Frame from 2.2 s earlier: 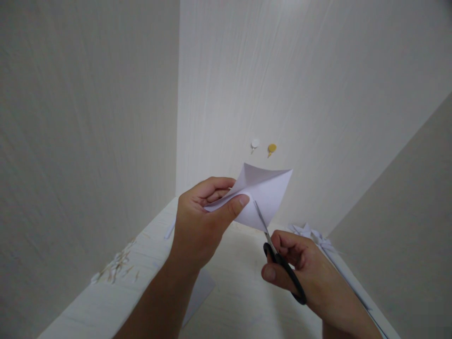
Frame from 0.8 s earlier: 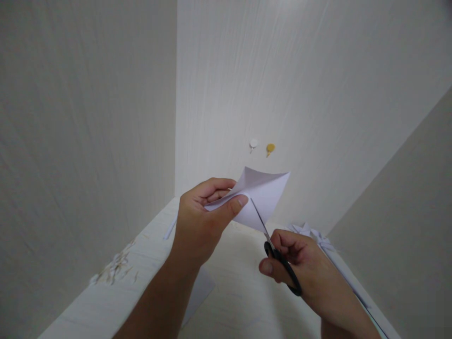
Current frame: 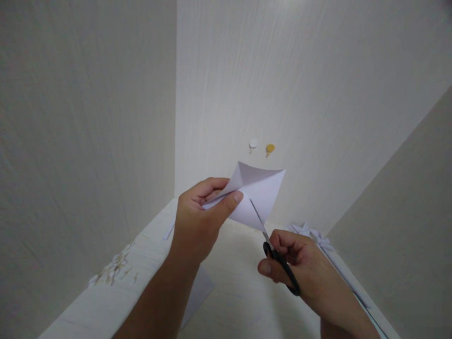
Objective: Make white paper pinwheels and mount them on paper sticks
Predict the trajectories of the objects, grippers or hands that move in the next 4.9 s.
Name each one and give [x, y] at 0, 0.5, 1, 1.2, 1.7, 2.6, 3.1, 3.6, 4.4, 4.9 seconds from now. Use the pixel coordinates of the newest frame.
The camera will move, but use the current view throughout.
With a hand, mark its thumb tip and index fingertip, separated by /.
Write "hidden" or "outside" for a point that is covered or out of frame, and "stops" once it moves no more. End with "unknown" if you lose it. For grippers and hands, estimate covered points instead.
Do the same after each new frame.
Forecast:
creased white paper square: [246, 190] [235, 187] [247, 198] [241, 190] [244, 189] [246, 189] [247, 190] [248, 190] [234, 187] [255, 218]
black-handled scissors: [270, 244] [311, 227] [319, 217] [296, 236] [272, 247] [271, 245] [272, 245] [272, 245] [280, 241] [309, 209]
left hand: [243, 193]/[236, 189] [228, 190]/[226, 187] [238, 198]/[235, 204] [236, 191]/[232, 191] [239, 191]/[235, 190] [238, 191]/[235, 190] [238, 192]/[236, 191] [240, 194]/[238, 192] [229, 188]/[226, 185] [248, 214]/[248, 212]
right hand: [249, 270]/[279, 266] [291, 238]/[297, 250] [292, 222]/[300, 235] [273, 254]/[287, 260] [255, 274]/[278, 273] [254, 266]/[277, 271] [255, 270]/[278, 273] [255, 265]/[279, 271] [260, 263]/[283, 260] [278, 220]/[287, 214]

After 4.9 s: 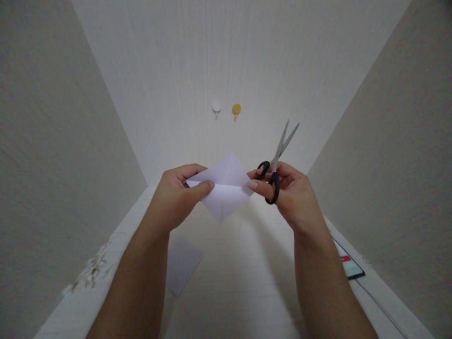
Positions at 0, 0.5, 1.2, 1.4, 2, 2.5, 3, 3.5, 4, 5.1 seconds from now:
creased white paper square: [225, 186] [226, 192] [232, 162] [233, 160] [233, 158] [217, 150] [185, 133] [180, 130] [190, 132] [189, 136]
black-handled scissors: [275, 164] [265, 179] [280, 165] [281, 166] [285, 166] [267, 167] [236, 205] stops
left hand: [216, 183]/[218, 181] [224, 185]/[214, 162] [227, 176]/[223, 188] [226, 174]/[222, 186] [228, 174]/[222, 173] [206, 166]/[204, 166] [177, 155]/[171, 156] [174, 152]/[169, 156] [181, 155]/[177, 154] [202, 166]/[202, 191]
right hand: [246, 182]/[256, 174] [246, 199]/[254, 197] [249, 177]/[257, 179] [249, 177]/[258, 178] [249, 177]/[258, 181] [243, 178]/[245, 185] [218, 228]/[235, 226] [216, 229]/[236, 225] [213, 228]/[236, 226] [211, 227]/[239, 223]

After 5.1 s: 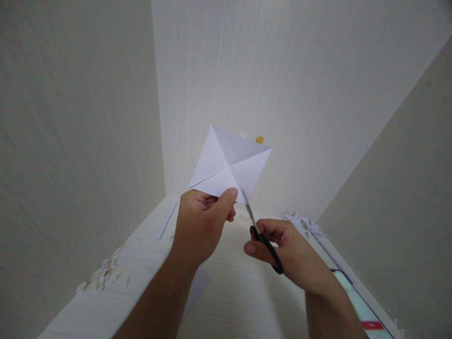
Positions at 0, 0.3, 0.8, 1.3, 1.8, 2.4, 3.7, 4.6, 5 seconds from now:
creased white paper square: [230, 166] [230, 166] [233, 166] [232, 166] [233, 166] [234, 168] [239, 172] [241, 172] [243, 175]
left hand: [236, 191]/[234, 213] [237, 192]/[234, 215] [236, 192]/[234, 217] [236, 191]/[233, 217] [235, 191]/[232, 216] [238, 194]/[235, 217] [242, 198]/[239, 222] [243, 198]/[240, 222] [246, 200]/[242, 224]

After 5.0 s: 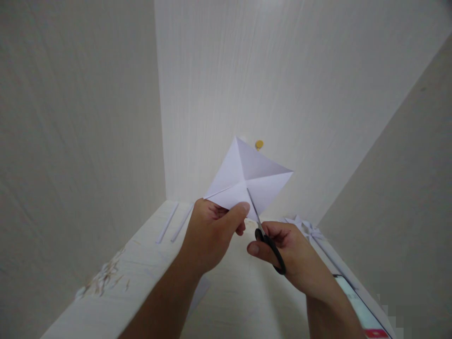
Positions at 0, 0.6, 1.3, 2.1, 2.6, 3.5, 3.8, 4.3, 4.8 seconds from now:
creased white paper square: [245, 180] [244, 180] [228, 171] [261, 208] [268, 194] [264, 194] [264, 194] [236, 170] [241, 172]
black-handled scissors: [261, 231] [262, 231] [260, 243] [306, 209] [312, 209] [305, 208] [304, 207] [269, 226] [258, 237]
left hand: [248, 205]/[244, 229] [247, 206]/[243, 231] [234, 194]/[230, 217] [246, 218]/[240, 229] [265, 217]/[255, 226] [255, 211]/[252, 215] [255, 211]/[252, 207] [234, 191]/[225, 191] [234, 192]/[228, 191]
right hand: [240, 250]/[269, 253] [240, 248]/[270, 253] [244, 268]/[269, 268] [277, 217]/[282, 223] [281, 209]/[287, 222] [273, 213]/[277, 229] [272, 213]/[278, 230] [250, 246]/[262, 251] [240, 260]/[263, 260]

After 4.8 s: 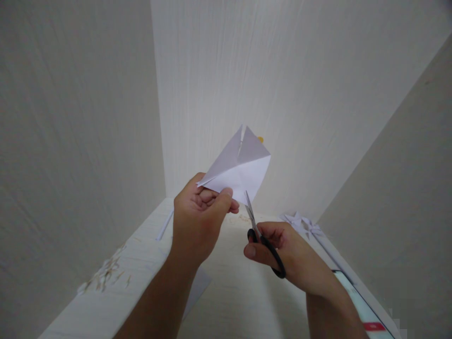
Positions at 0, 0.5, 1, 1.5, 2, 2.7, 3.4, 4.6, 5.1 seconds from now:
left hand: [232, 188]/[226, 186] [233, 188]/[227, 186] [234, 189]/[231, 204] [233, 189]/[231, 206] [233, 189]/[231, 207] [233, 189]/[231, 208] [233, 191]/[232, 211] [239, 195]/[237, 221] [240, 196]/[238, 221]
right hand: [237, 255]/[261, 255] [237, 254]/[264, 257] [239, 250]/[267, 256] [239, 248]/[264, 255] [238, 245]/[266, 254] [238, 246]/[267, 254] [238, 251]/[264, 254] [239, 241]/[265, 252] [239, 240]/[264, 251]

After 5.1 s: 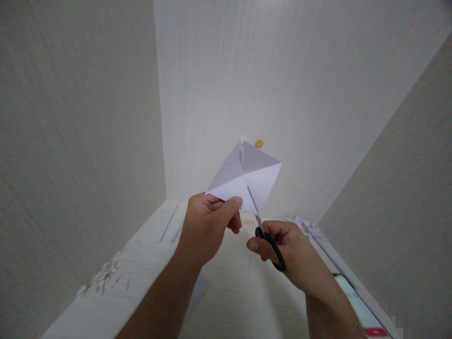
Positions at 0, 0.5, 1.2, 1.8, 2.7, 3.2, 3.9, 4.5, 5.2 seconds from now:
creased white paper square: [244, 175] [246, 177] [247, 177] [249, 178] [250, 178] [248, 186] [253, 221] [266, 213] [282, 201]
black-handled scissors: [261, 228] [262, 228] [262, 227] [263, 227] [263, 226] [261, 231] [309, 205] [329, 206] [352, 211]
left hand: [241, 198]/[240, 224] [243, 201]/[240, 225] [243, 201]/[240, 225] [246, 202]/[242, 227] [247, 203]/[243, 226] [243, 201]/[238, 223] [245, 231]/[240, 240] [248, 204]/[242, 209] [276, 217]/[268, 224]
right hand: [240, 243]/[265, 254] [240, 243]/[267, 253] [240, 246]/[266, 253] [242, 243]/[268, 252] [241, 242]/[266, 251] [241, 248]/[268, 254] [275, 219]/[279, 209] [290, 209]/[298, 208] [308, 201]/[319, 206]

